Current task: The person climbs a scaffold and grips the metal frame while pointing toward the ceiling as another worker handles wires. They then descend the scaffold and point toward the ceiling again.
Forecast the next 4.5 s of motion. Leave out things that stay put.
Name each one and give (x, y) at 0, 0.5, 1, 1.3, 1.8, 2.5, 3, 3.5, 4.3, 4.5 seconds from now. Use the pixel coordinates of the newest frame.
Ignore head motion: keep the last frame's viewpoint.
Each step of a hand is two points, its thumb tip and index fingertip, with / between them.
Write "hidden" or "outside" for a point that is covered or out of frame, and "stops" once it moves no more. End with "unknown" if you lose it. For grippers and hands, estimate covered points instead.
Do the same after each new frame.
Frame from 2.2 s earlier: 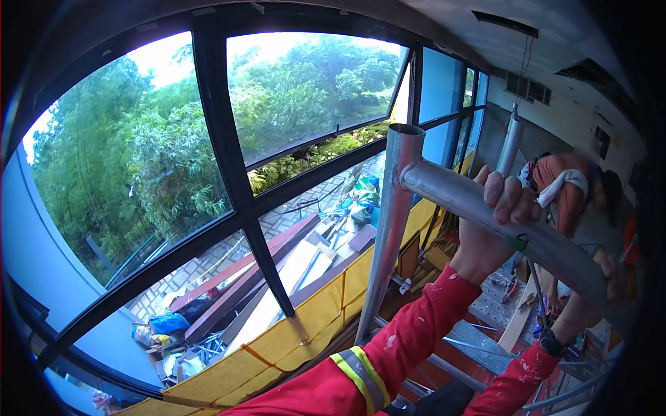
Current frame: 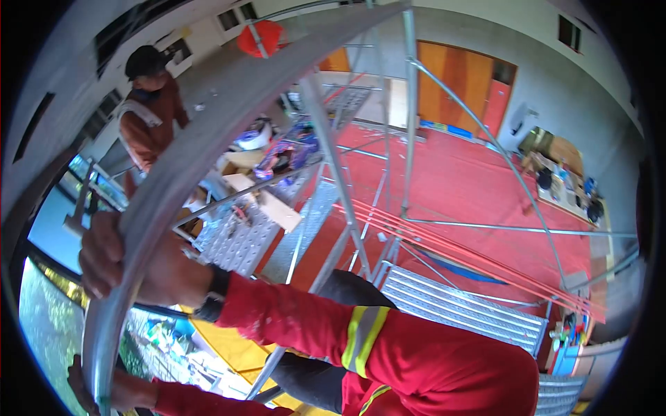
left hand: (74, 355)/(71, 366) (77, 383)/(91, 397) (81, 401)/(95, 413) unknown
right hand: (146, 181)/(118, 258) (126, 170)/(124, 249) (113, 179)/(122, 251) (116, 187)/(120, 250) outside unknown

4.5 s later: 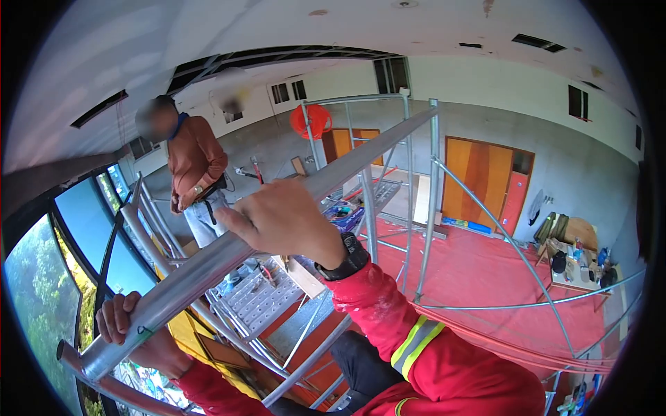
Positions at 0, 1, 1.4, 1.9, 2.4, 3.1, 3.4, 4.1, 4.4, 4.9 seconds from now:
right hand: (226, 214)/(259, 225) (226, 213)/(230, 170) (226, 214)/(231, 168) (226, 216)/(232, 173) (229, 215)/(233, 179) (225, 217)/(231, 181) (224, 218)/(229, 182) (235, 214)/(237, 178) (329, 330)/(314, 282) (370, 389)/(419, 396)

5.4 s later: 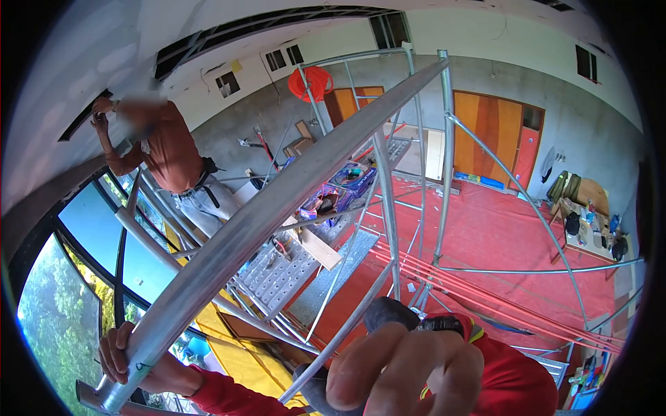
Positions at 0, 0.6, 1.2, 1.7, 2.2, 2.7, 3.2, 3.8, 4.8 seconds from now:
left hand: (100, 363)/(116, 376) (100, 363)/(115, 376) (101, 365)/(116, 377) (100, 366)/(116, 379) (100, 363)/(117, 380) (104, 366)/(123, 386) (95, 312)/(131, 342) (105, 290)/(148, 332) (117, 282)/(148, 325)
right hand: outside (313, 389)/(271, 381) (252, 158)/(297, 162) (255, 159)/(292, 165) (237, 109)/(230, 92) (235, 97)/(212, 63) (225, 129)/(201, 89) (226, 202)/(270, 203) (229, 197)/(263, 205)

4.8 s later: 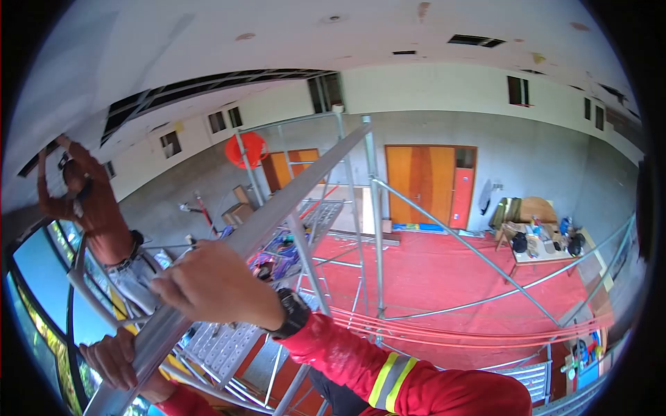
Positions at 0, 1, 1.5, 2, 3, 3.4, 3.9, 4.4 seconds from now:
left hand: (80, 345)/(111, 384) (82, 346)/(113, 389) (70, 365)/(99, 401) (73, 383)/(101, 413) (80, 398)/outside stops
right hand: (164, 283)/(192, 289) (156, 284)/(183, 290) (155, 284)/(183, 291) (163, 284)/(180, 289) (225, 198)/(244, 145) (225, 198)/(246, 143) (227, 212)/(209, 168) (231, 206)/(224, 162)

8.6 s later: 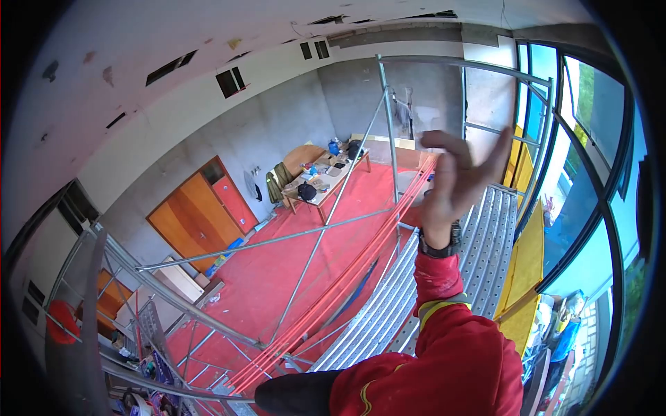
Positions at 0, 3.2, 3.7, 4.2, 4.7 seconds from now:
right hand: (437, 147)/(485, 115) (152, 296)/(140, 244) unknown

